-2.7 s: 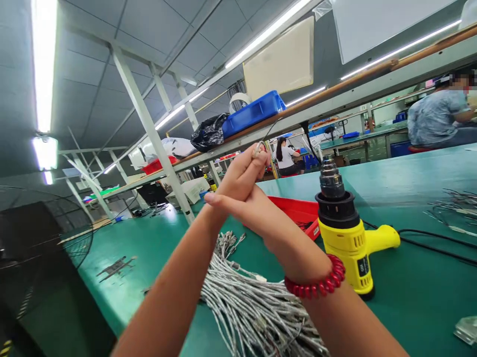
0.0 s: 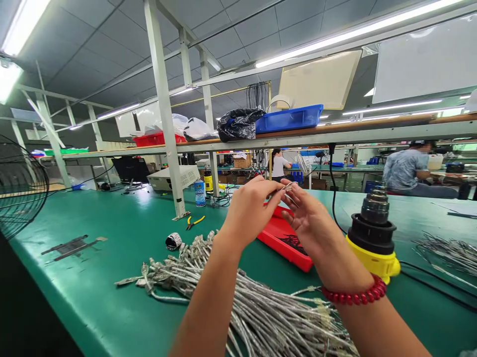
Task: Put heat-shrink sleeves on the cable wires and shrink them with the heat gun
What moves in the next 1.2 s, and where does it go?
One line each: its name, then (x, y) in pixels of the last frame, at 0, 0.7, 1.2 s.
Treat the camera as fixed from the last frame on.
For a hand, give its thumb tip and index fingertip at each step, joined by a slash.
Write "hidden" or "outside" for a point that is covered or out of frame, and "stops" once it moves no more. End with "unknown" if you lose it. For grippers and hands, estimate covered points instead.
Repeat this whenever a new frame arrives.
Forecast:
silver braided cable: (287, 188) (292, 189) (442, 350)
left hand: (283, 192)/(287, 192) (292, 204)/(289, 182) (299, 195)/(297, 183)
right hand: (289, 182)/(282, 182) (303, 178)/(292, 184) (461, 169)/(461, 182)

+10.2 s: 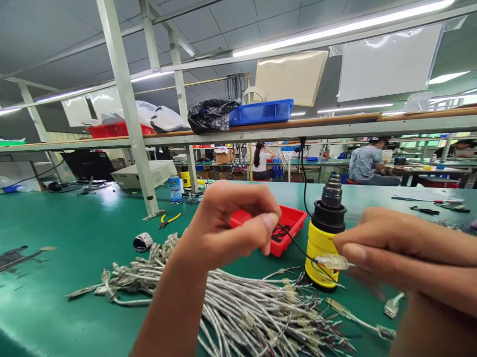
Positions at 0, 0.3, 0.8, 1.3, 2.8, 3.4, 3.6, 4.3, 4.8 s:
silver braided cable: (333, 262) (316, 233) (310, 233) (285, 200) hidden hidden hidden hidden hidden
silver braided cable: hidden hidden hidden hidden hidden hidden hidden (217, 258) (198, 261)
left hand: (278, 222)/(281, 244) (262, 204)/(262, 225) (257, 198)/(257, 217) (295, 249)/(298, 195) (180, 141)/(228, 160) (201, 143)/(236, 164) (225, 155)/(252, 178) (279, 225)/(264, 248) (256, 200)/(240, 223)
right hand: (354, 265)/(355, 281) (331, 246)/(316, 244) (328, 241)/(316, 241) (289, 205)/(305, 246) unknown

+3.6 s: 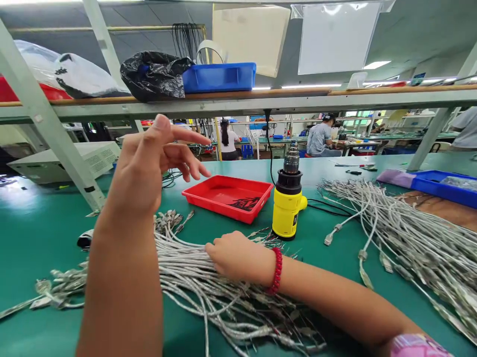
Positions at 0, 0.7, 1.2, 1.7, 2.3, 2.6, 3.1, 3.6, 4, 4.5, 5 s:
silver braided cable: hidden (181, 235) (157, 242) (159, 220) (159, 216) (173, 215) (181, 213) (194, 200) (226, 221) (230, 223) (231, 219)
black heat-shrink sleeve: hidden hidden hidden hidden hidden hidden hidden (264, 160) (283, 146) (289, 143) (287, 144)
left hand: (168, 113)/(209, 144) (243, 193)/(230, 216) (218, 170)/(202, 195) (171, 147)/(177, 162) (159, 137)/(165, 142) (173, 145)/(185, 142) (193, 137)/(199, 154) (197, 120)/(207, 148) (267, 152)/(255, 177) (262, 157)/(263, 176) (259, 158)/(261, 177)
right hand: (217, 260)/(215, 257) (246, 202)/(246, 201) (232, 195)/(236, 164) (237, 230)/(244, 231) (231, 221)/(237, 223) (232, 217)/(237, 226) (235, 213)/(236, 222) (254, 170)/(263, 156) (289, 140)/(289, 143) (295, 135)/(294, 139) (293, 138)/(293, 139)

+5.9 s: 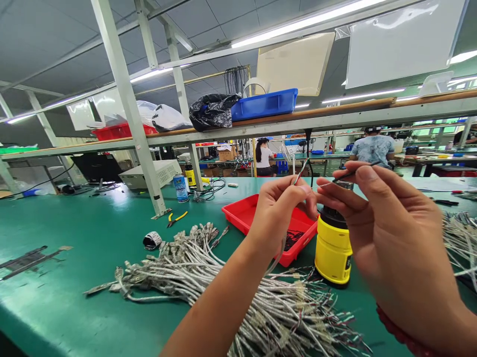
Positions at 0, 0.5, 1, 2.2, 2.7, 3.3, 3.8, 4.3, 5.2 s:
silver braided cable: (277, 260) (277, 261) (277, 260) (279, 258) (281, 258) (287, 248) (275, 251) (250, 257) (242, 259)
black heat-shrink sleeve: (345, 177) (342, 176) (347, 172) (349, 178) (355, 178) (344, 181) (325, 185) (321, 176) (321, 180)
left hand: (310, 187)/(312, 209) (310, 185)/(309, 208) (308, 184)/(307, 207) (310, 183)/(307, 204) (314, 184)/(310, 205) (308, 181)/(331, 202) (311, 206)/(317, 209) (303, 194)/(307, 209) (302, 196)/(306, 216)
right hand: (356, 164)/(357, 169) (351, 166)/(347, 167) (349, 166)/(350, 167) (341, 173)/(349, 178) (337, 171)/(348, 182) (332, 179)/(334, 181) (315, 186)/(322, 191) (305, 195)/(309, 181) (322, 179)/(316, 186)

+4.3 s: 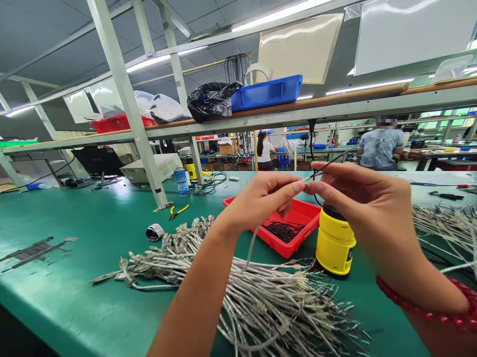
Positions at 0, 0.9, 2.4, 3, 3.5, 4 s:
silver braided cable: (251, 248) (244, 250) (251, 250) (246, 251) (245, 250) (413, 280)
left hand: (308, 184)/(311, 200) (307, 186)/(309, 207) (304, 170)/(293, 196) (313, 177)/(291, 202) (307, 176)/(290, 202) (300, 175)/(286, 185)
right hand: (310, 185)/(314, 171) (329, 168)/(322, 176) (306, 185)/(304, 175) (316, 174)/(317, 178) (315, 174)/(316, 178) (278, 174)/(265, 177)

